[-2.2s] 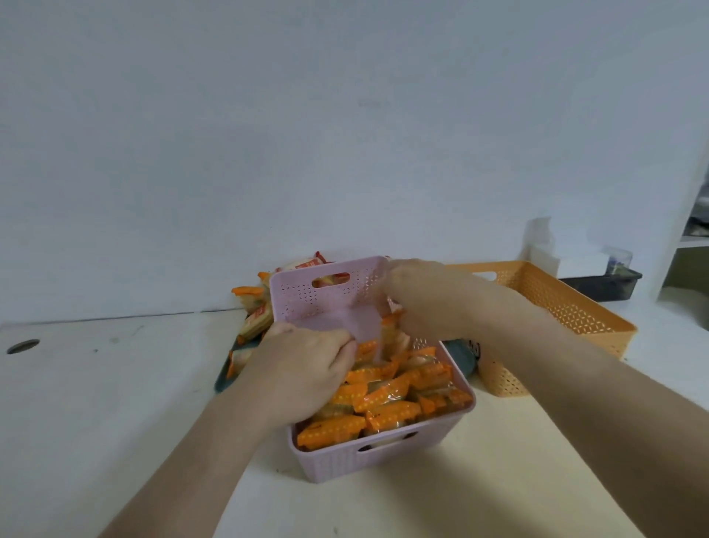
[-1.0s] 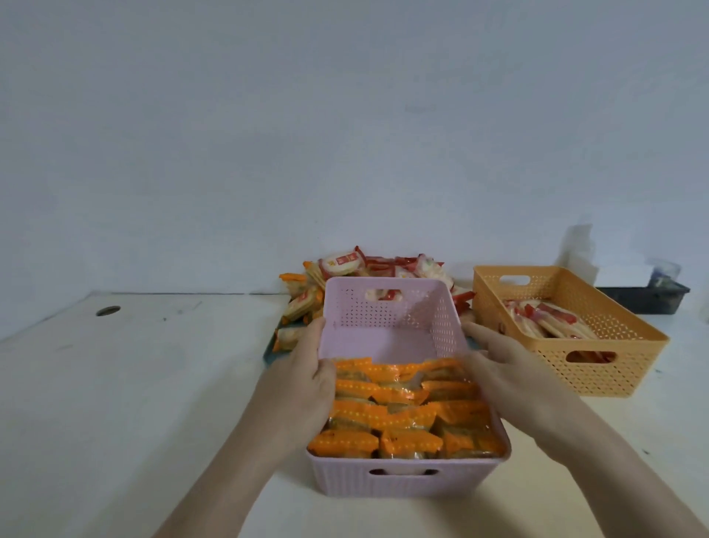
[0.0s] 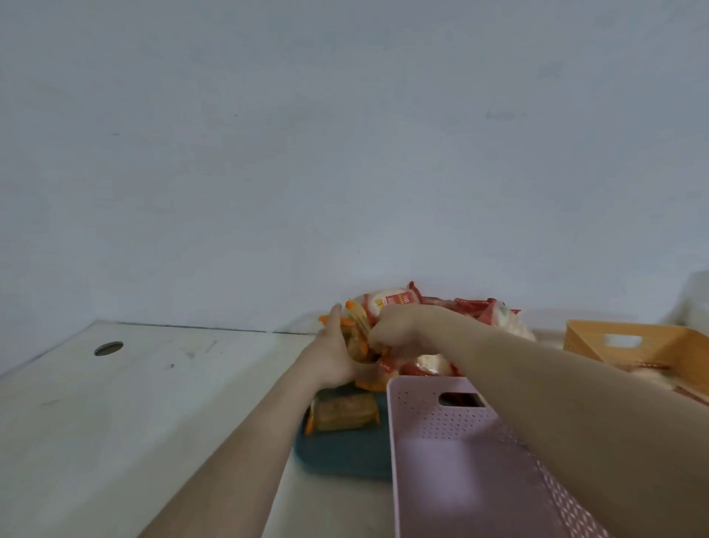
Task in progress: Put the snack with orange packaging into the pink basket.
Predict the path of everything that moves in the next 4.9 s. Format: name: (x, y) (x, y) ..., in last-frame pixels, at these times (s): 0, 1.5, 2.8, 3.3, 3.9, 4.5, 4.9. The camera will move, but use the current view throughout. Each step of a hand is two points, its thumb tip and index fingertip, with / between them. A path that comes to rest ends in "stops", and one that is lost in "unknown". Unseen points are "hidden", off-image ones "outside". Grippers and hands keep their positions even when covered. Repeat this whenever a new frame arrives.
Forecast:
red-edged rice cracker packet: (392, 301) hidden hidden hidden (360, 333) (343, 323) (367, 334)
bunch of orange snack packets: (358, 336) (476, 491) stops
pair of orange snack packets: hidden (406, 382) (347, 327) (438, 338) (486, 466) stops
orange snack packet: hidden hidden (392, 329) (511, 330) (473, 420) stops
orange snack packet: hidden hidden hidden hidden hidden (382, 357) (397, 355)
left hand: (392, 374)/(334, 301) (462, 329)/(458, 328) (362, 341)/(352, 332) (460, 311)/(430, 307) (361, 351)/(349, 319) (358, 333)/(309, 294) (366, 356)/(354, 311)
right hand: (373, 347)/(376, 348) (532, 351)/(493, 333) (400, 340)/(389, 309) (476, 297)/(473, 309) (419, 340)/(411, 330) (392, 368)/(364, 346) (410, 382)/(375, 332)

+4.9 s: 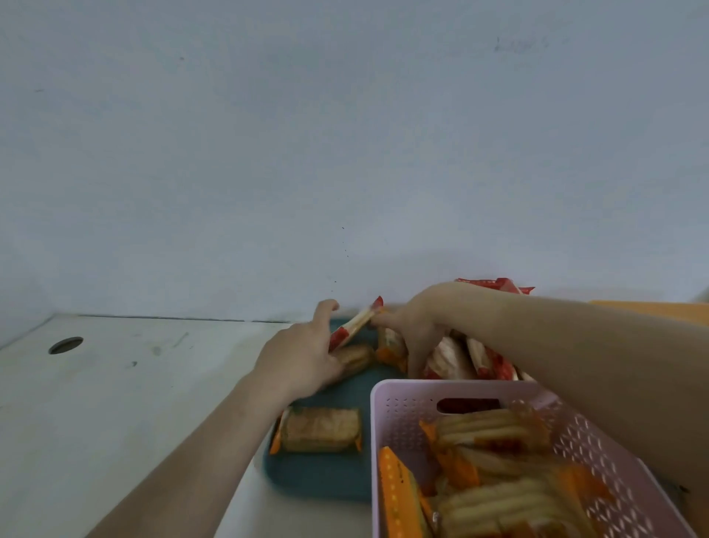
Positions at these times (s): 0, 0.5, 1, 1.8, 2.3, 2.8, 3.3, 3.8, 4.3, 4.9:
red-edged rice cracker packet: (357, 323) (313, 339) stops
pair of orange snack packets: (510, 501) (510, 501) (510, 501) (510, 501) (510, 501) (496, 512) (548, 534) outside hidden hidden
orange snack packet: (318, 429) (331, 392) (364, 358) (537, 506) hidden hidden hidden hidden hidden hidden
orange snack packet: (350, 361) (340, 354) (368, 339) (691, 537) hidden hidden hidden hidden hidden hidden
orange snack packet: (391, 347) (397, 366) (442, 380) outside hidden hidden hidden hidden hidden hidden
left hand: (355, 350)/(340, 297) (346, 412)/(343, 370) (384, 340)/(376, 335) (544, 455)/(572, 390) (408, 458)/(421, 408) outside (433, 525)/(458, 534) (492, 533)/outside (492, 525)/(508, 525) (493, 491)/(537, 515)
right hand: (407, 379)/(366, 320) (374, 377)/(373, 357) (385, 380)/(361, 362) (576, 420)/(534, 368) outside/(557, 428) outside/(527, 527) outside/(536, 476) outside (657, 464)/(628, 475) (630, 494)/(578, 514)

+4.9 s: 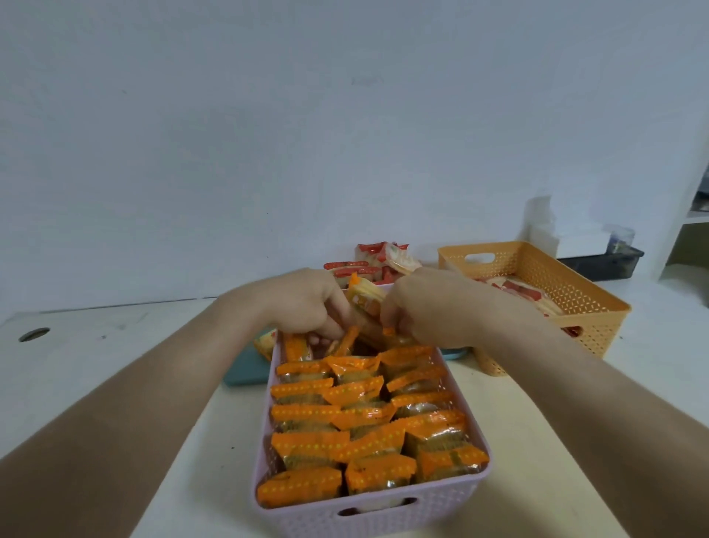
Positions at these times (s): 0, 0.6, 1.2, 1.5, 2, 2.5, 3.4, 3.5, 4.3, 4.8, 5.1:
orange snack packet: (367, 295) hidden hidden hidden hidden (352, 312) (400, 256) (402, 264) (396, 286) (407, 306) (397, 312)
left hand: (342, 335)/(362, 340) (367, 345)/(385, 355) (315, 353)/(321, 347) (319, 314)/(305, 330) (323, 344)/(334, 347) (351, 345)/(351, 344) (379, 335)/(387, 320) (359, 319)/(351, 308) (381, 344)/(376, 330) (360, 335)/(366, 340) (360, 342)/(367, 315)
right hand: (398, 316)/(378, 332) (351, 319)/(349, 303) (322, 347)/(318, 345) (333, 346)/(329, 351) (320, 333)/(316, 334) (346, 317)/(349, 314) (398, 253)/(377, 239) (398, 258)/(374, 247) (385, 293)/(377, 265) (388, 308)/(368, 306) (397, 300)/(364, 298)

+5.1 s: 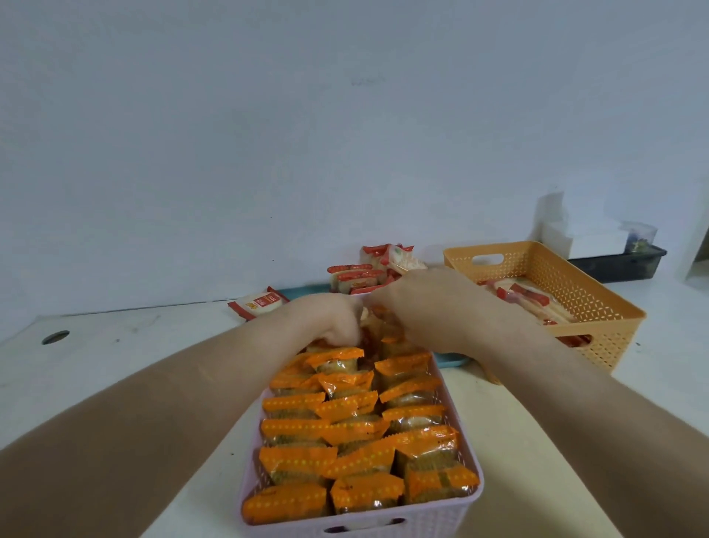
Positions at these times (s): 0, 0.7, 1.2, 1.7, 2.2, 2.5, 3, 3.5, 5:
orange snack packet: (384, 324) (396, 314) hidden hidden hidden hidden hidden hidden hidden
left hand: (359, 347)/(368, 319) (380, 365)/(389, 342) (370, 345)/(385, 308) (343, 349)/(350, 343) (316, 313)/(325, 323) (328, 311)/(342, 318) (366, 331)/(361, 348) (362, 332)/(356, 358) (377, 329)/(377, 324)
right hand: (393, 307)/(360, 304) (386, 314)/(375, 307) (361, 328)/(362, 298) (334, 321)/(347, 322) (346, 326)/(327, 331) (327, 316)/(345, 324) (375, 322)/(369, 315) (341, 306)/(354, 297) (373, 313)/(373, 332)

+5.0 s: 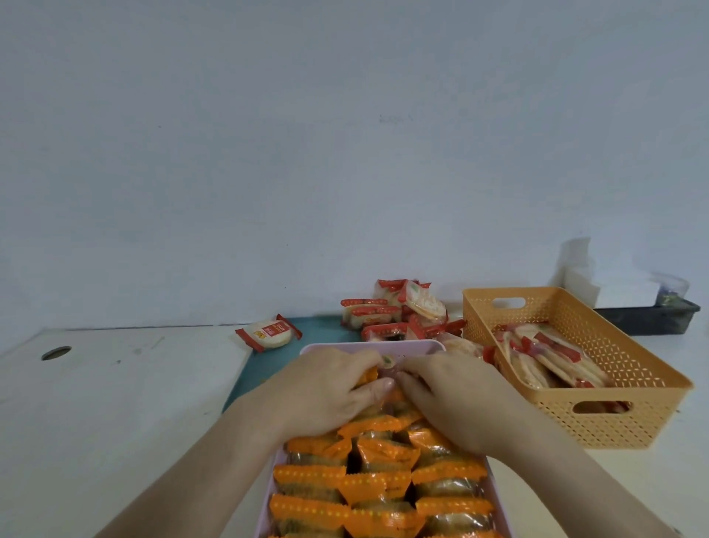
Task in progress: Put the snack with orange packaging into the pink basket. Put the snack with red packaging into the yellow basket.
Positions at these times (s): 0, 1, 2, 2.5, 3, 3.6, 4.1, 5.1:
pink plastic basket: (379, 460) (379, 460) (379, 460) (379, 460) (379, 460) (385, 488) (206, 417) (147, 370)
orange snack packet: hidden hidden (357, 378) (365, 394) (349, 400) (349, 400) hidden hidden
left hand: (397, 381)/(395, 373) (309, 385)/(309, 370) (380, 387)/(379, 372) (375, 416)/(388, 376) (376, 492)/(366, 387) (286, 448)/(302, 403) (120, 470)/(157, 396) (164, 402)/(179, 336)
right hand: (394, 363)/(392, 382) (337, 357)/(326, 331) (371, 372)/(383, 399) (382, 370)/(367, 367) (355, 421)/(365, 364) (441, 411)/(437, 431) (277, 368)/(267, 392) (292, 357)/(287, 327)

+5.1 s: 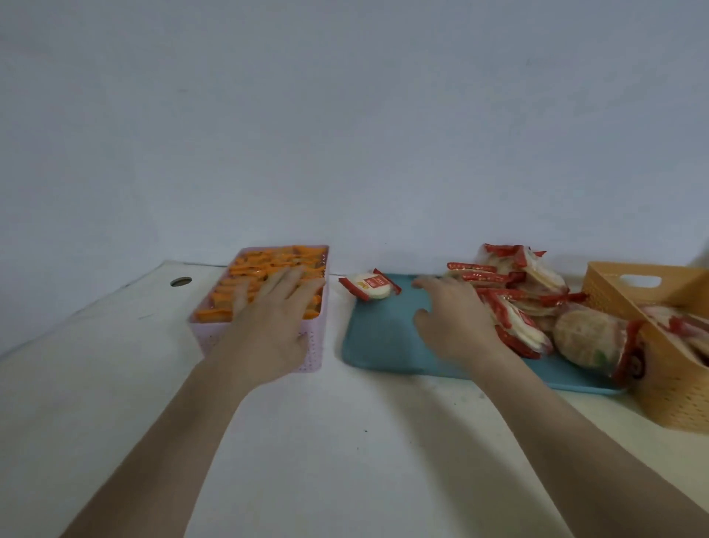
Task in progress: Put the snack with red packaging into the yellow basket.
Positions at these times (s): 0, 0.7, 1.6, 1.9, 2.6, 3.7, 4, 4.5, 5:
yellow plastic basket: (659, 344) (659, 344) (691, 361) (706, 341) (498, 337) (512, 333) stops
bunch of red rice cracker packets: (518, 325) (519, 298) outside outside (539, 318) (570, 328) (609, 317) (620, 343) (581, 335)
left hand: (310, 332)/(322, 275) (517, 288)/(498, 283) (690, 325)/(649, 302) (697, 310)/(695, 321) (496, 317)/(487, 307) (510, 342)/(482, 372) (537, 347)/(530, 359) (530, 335)/(511, 345) (528, 354)/(528, 360)
right hand: (423, 308)/(414, 279) (503, 291)/(515, 290) outside outside (521, 338)/(542, 307) (559, 305)/(565, 280) (604, 285)/(599, 282) (577, 310)/(564, 310) (548, 351)/(543, 358)

